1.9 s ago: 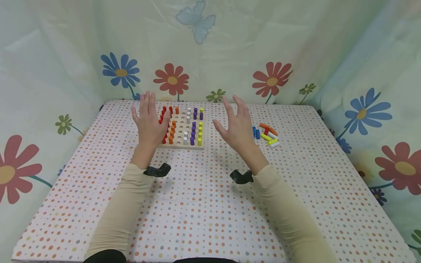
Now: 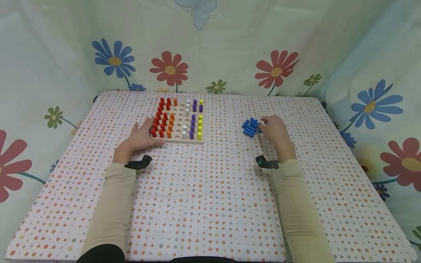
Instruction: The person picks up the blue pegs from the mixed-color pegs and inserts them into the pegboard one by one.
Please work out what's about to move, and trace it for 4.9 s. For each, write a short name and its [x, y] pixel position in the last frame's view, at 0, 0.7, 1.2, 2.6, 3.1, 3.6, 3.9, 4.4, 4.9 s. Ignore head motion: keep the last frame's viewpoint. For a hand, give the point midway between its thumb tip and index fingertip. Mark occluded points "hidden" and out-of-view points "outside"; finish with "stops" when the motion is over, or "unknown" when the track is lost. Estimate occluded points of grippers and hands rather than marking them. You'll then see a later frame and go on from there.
blue peg: hidden hidden hidden [241, 126] [219, 121] [191, 120] [183, 124] [177, 129] hidden
right hand: [269, 122] [258, 131] [258, 133] [249, 127] [225, 122] [199, 121] [190, 125] [185, 130] [184, 134]

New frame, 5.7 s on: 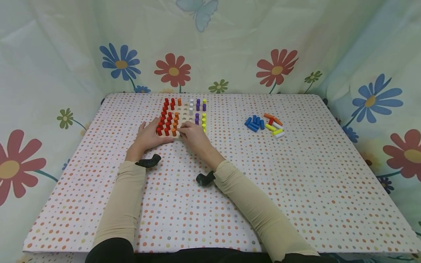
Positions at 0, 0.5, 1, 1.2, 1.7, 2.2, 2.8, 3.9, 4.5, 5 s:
right hand: [187, 131] [188, 133] [190, 135] [190, 137] [188, 135] [210, 112] [258, 103] [258, 120] unknown

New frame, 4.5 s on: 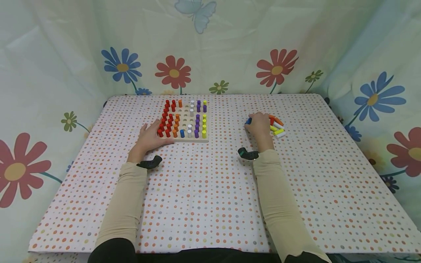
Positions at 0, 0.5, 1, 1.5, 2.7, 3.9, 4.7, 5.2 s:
blue peg: [247, 121] [245, 120] [237, 113] [221, 115] [184, 125] stops

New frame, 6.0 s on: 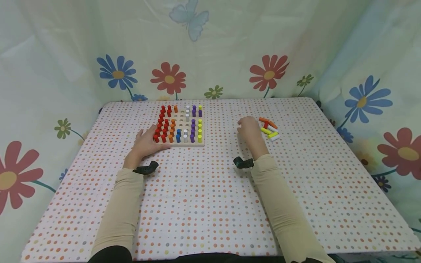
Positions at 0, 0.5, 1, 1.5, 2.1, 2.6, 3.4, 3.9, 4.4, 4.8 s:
blue peg: hidden hidden hidden hidden [236, 125] [224, 124] [183, 122] [179, 128] stops
right hand: [248, 126] [251, 129] [253, 129] [252, 130] [245, 126] [234, 122] [191, 121] [186, 125] stops

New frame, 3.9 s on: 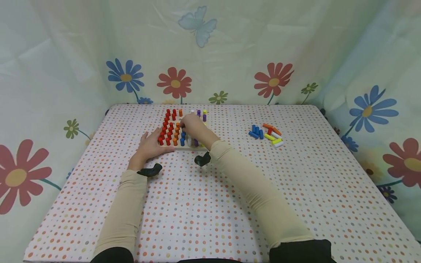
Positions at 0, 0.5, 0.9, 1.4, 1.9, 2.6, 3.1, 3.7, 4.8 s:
right hand: [191, 129] [191, 130] [191, 128] [210, 121] [242, 119] [257, 130] [259, 131] [254, 132] [233, 142]

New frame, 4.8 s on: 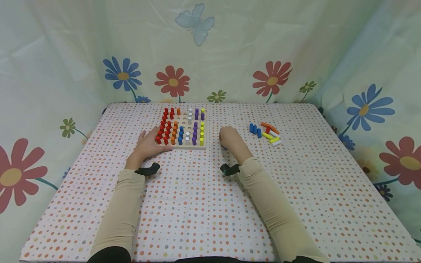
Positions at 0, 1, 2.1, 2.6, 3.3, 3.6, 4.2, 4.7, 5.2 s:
blue peg: hidden [191, 119] [182, 125] stops
right hand: [231, 141] [199, 117] [189, 124] [190, 122] [232, 116] [250, 125] [259, 127] [259, 127] [258, 122]

